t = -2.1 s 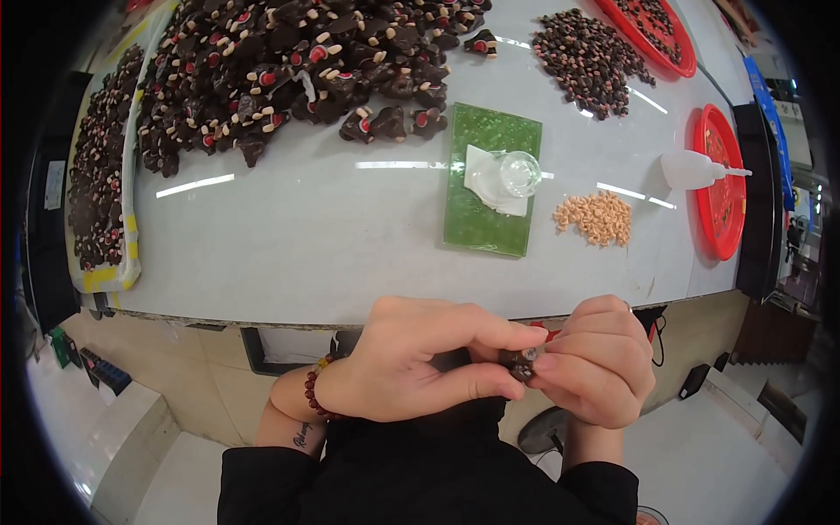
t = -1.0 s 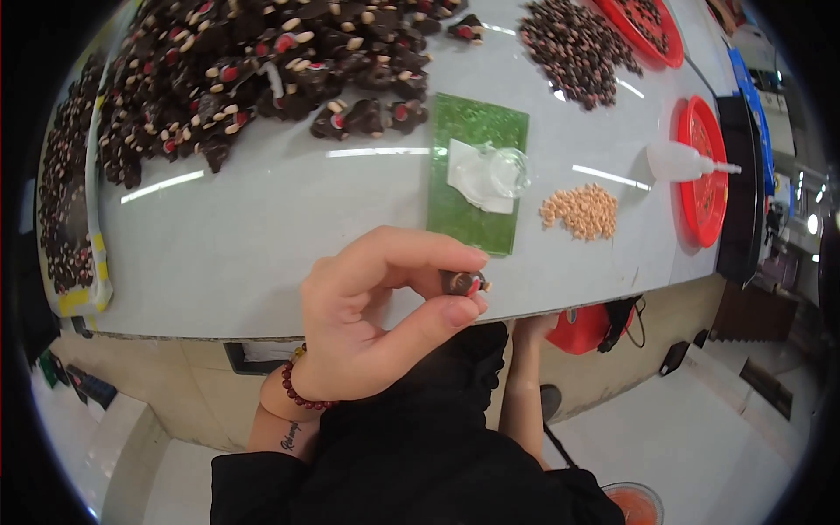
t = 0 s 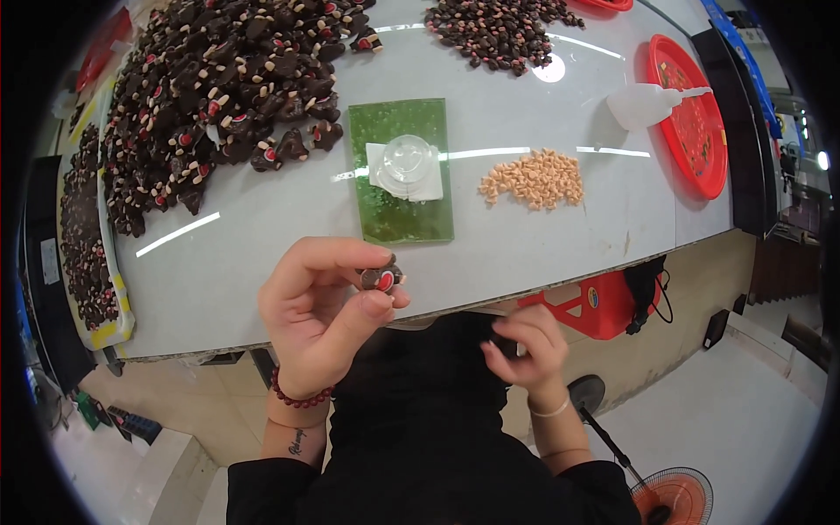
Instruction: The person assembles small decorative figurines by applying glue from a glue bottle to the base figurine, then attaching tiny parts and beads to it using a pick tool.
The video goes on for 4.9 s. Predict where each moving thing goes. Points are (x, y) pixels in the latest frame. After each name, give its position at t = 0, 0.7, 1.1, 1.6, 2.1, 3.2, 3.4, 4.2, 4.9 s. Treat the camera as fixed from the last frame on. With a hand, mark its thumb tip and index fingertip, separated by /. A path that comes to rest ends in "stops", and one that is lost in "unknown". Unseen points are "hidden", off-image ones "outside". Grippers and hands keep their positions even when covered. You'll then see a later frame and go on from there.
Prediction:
brown bear figurine: (381, 278) (424, 335) (421, 339) (377, 310) (356, 309) (428, 358) (431, 355) (438, 365) (378, 356)
small dark brown figurine part: hidden (459, 334) (464, 343) (472, 158) (461, 162) (445, 365) (445, 366) (446, 366) (372, 342)
left hand: (382, 296)/(372, 255) (437, 340)/(447, 316) (446, 355)/(446, 347) (370, 329)/(405, 278) (360, 343)/(377, 281) (452, 390)/(447, 323) (453, 403)/(451, 320) (453, 381)/(450, 337) (354, 396)/(408, 334)
right hand: (491, 337)/(501, 320) (458, 337)/(442, 303) (484, 341)/(470, 347) (490, 172)/(491, 163) (470, 174)/(471, 166) (461, 350)/(440, 363) (463, 349)/(443, 362) (455, 358)/(448, 364) (565, 214)/(572, 202)

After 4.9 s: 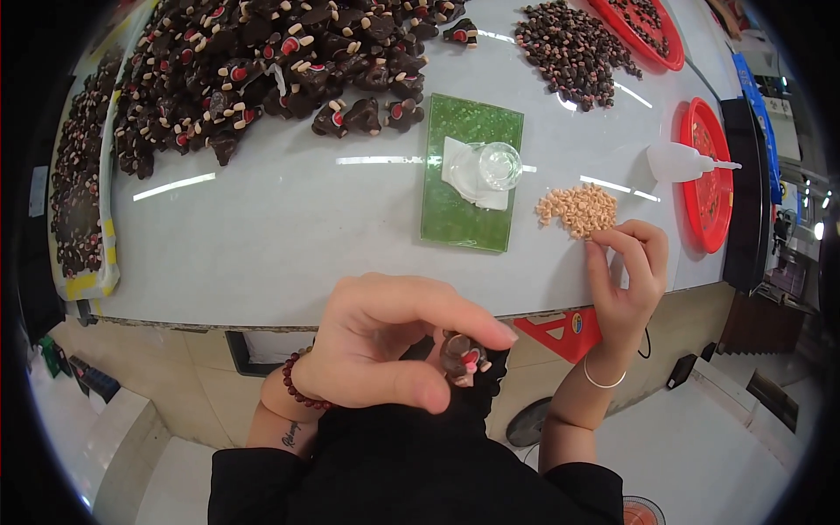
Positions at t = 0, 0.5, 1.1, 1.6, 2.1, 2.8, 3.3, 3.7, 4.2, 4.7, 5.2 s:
brown bear figurine: (463, 360) (467, 358) (463, 361) (467, 362) (441, 348) (476, 337) (476, 344) (473, 323) (56, 246) hidden hidden
brown bear figurine: (223, 147) (223, 147) (223, 147) (223, 147) (223, 147) (223, 147) (223, 147) (223, 147) (223, 147) (210, 190) (451, 419)
tiny beige bead: (589, 238) (567, 286) (511, 382) (528, 187) (522, 248) (503, 356) (507, 362) (499, 322) hidden hidden hidden
left hand: (454, 402)/(481, 339) (473, 387)/(494, 365) (486, 376)/(494, 369) (490, 407)/(512, 351) (444, 388)/(479, 290) (467, 369)/(503, 305) (463, 367)/(487, 330) (424, 306)/(500, 311) (60, 221)/(46, 217) (231, 192)/(225, 163) (358, 457)/(423, 361)
right hand: (596, 245)/(606, 237) (581, 279)/(603, 276) (488, 372)/(509, 364) (550, 189)/(553, 171) (544, 249)/(572, 242) (489, 330)/(509, 338) (498, 348)/(521, 335) (541, 334)/(551, 311) (613, 316)/(610, 302) (629, 299)/(630, 286) (634, 230)/(640, 216)

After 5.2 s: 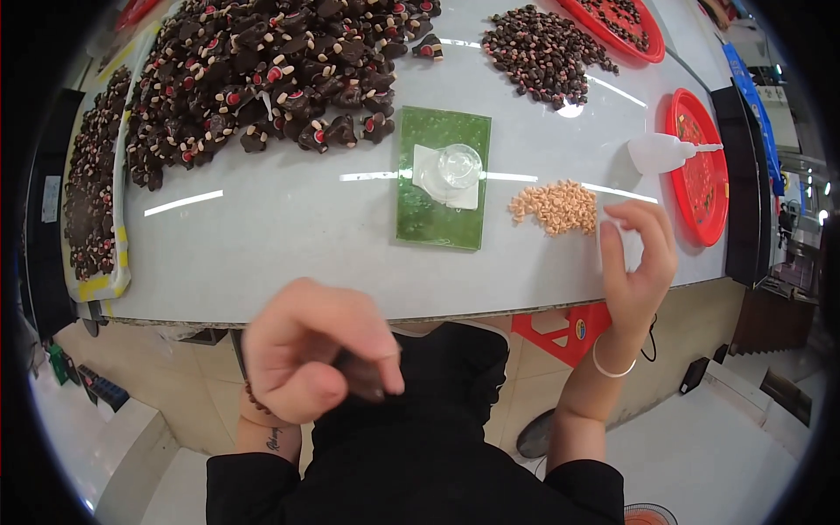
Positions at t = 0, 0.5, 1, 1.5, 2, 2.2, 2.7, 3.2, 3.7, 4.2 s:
brown bear figurine: (364, 377) (441, 376) (453, 371) (414, 352) (418, 328) (411, 326) (371, 310) (345, 307) (420, 339) (443, 360)
small dark brown figurine part: hidden hidden (559, 106) (527, 197) (457, 352) (453, 341) (492, 173) (488, 171) (452, 388) (447, 376)
left hand: (305, 422)/(377, 345) (435, 388)/(461, 396) (449, 391)/(479, 381) (440, 375)/(452, 348) (447, 358)/(437, 343) (443, 347)/(425, 331) (378, 329)/(380, 291) (358, 339)/(351, 279) (417, 384)/(424, 307) (437, 408)/(443, 328)
right hand: (613, 223)/(617, 208) (571, 118)/(565, 107) (575, 123)/(570, 104) (557, 258)/(567, 239) (470, 358)/(472, 328) (461, 336)/(457, 322) (512, 188)/(513, 180) (510, 187)/(515, 182) (465, 357)/(459, 368) (468, 365)/(459, 361)

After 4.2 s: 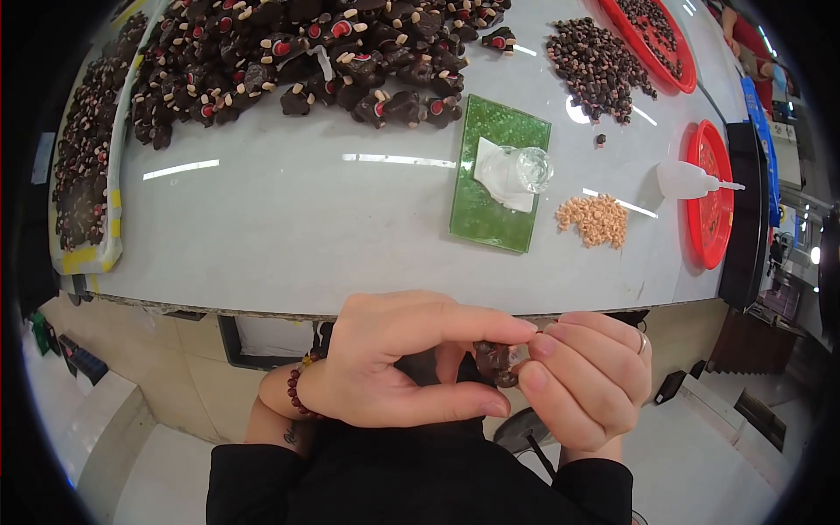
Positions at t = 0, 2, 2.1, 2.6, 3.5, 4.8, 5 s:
brown bear figurine: (497, 361) (475, 328) (488, 337) (490, 333) (453, 333) (497, 326) (417, 287)
small dark brown figurine part: (508, 378) (475, 316) (487, 326) (489, 322) hidden hidden hidden
tiny beige bead: hidden hidden hidden (584, 238) (534, 189) (528, 343) hidden
left hand: (485, 409)/(504, 329) (492, 386)/(486, 303) (498, 388)/(488, 309) (488, 374)/(513, 308) (432, 373)/(482, 287) (496, 365)/(499, 291) (420, 323)/(435, 260)
right hand: (525, 368)/(526, 364) (622, 271)/(635, 267) (612, 268)/(621, 256) (596, 243)/(605, 238) (557, 182)/(565, 165) (505, 324)/(530, 343) (520, 320)/(540, 316)

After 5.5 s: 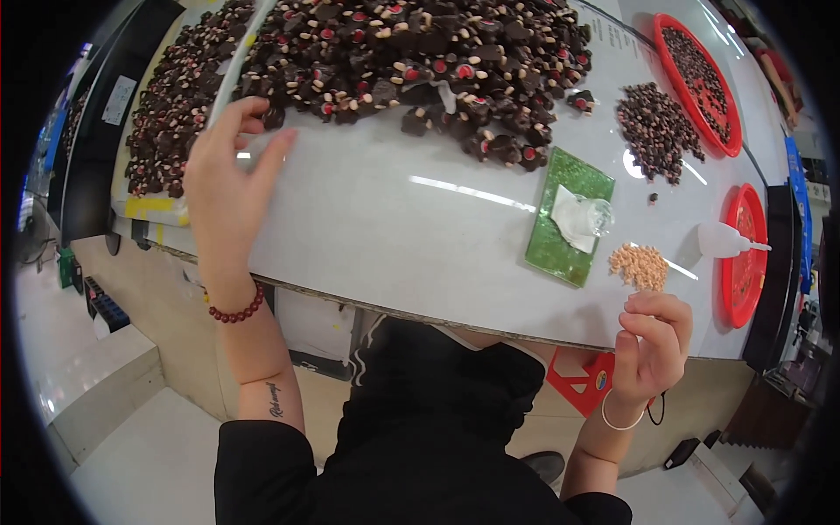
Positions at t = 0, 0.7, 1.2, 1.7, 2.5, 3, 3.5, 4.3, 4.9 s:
brown bear figurine: (272, 117) (478, 407) (479, 373) (479, 343) (465, 305) (469, 306) (509, 355) (522, 345) (522, 351)
white plastic glue bottle: (723, 240) (716, 246) (691, 232) (693, 231) (694, 230) (695, 235) (722, 245) stops
tiny beige bead: hidden hidden hidden hidden hidden hidden hidden (652, 293) (628, 345)
left hand: (270, 122)/(249, 104) (450, 440)/(471, 392) (435, 426)/(469, 350) (440, 355)/(472, 324) (427, 291)/(459, 291) (425, 289)/(461, 290) (464, 340)/(506, 338) (490, 333)/(516, 339) (531, 373)/(541, 359)
right hand: (618, 326)/(624, 315) (697, 237)/(704, 221) (687, 248)/(684, 192) (699, 254)/(684, 194) (697, 257)/(682, 194) (700, 251)/(698, 202) (709, 240)/(719, 228) (656, 299)/(664, 294) (634, 330)/(653, 328)

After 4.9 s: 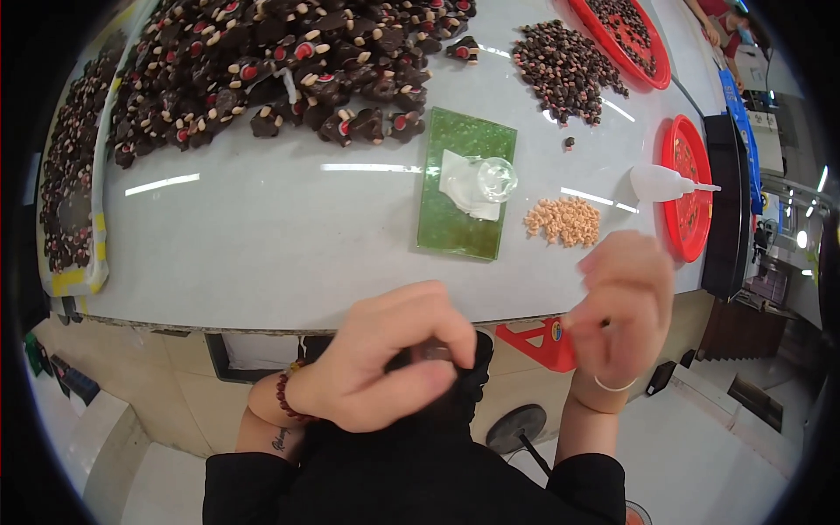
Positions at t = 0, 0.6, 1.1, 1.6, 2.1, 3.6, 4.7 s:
brown bear figurine: (433, 354) (455, 370) (493, 365) (476, 367) (441, 365) (498, 368) (465, 344)
tiny beige bead: (564, 320) (496, 383) (553, 214) (513, 205) (528, 246) (523, 368) (493, 351)
left hand: (449, 377)/(459, 358) (475, 380)/(477, 374) (493, 389)/(515, 357) (467, 401)/(488, 354) (433, 399)/(437, 339) (475, 364)/(512, 351) (433, 328)/(471, 322)
right hand: (570, 302)/(591, 299) (482, 370)/(494, 368) (573, 218)/(578, 201) (536, 201)/(537, 186) (532, 247)/(546, 231) (486, 361)/(524, 358) (600, 160)/(601, 139)

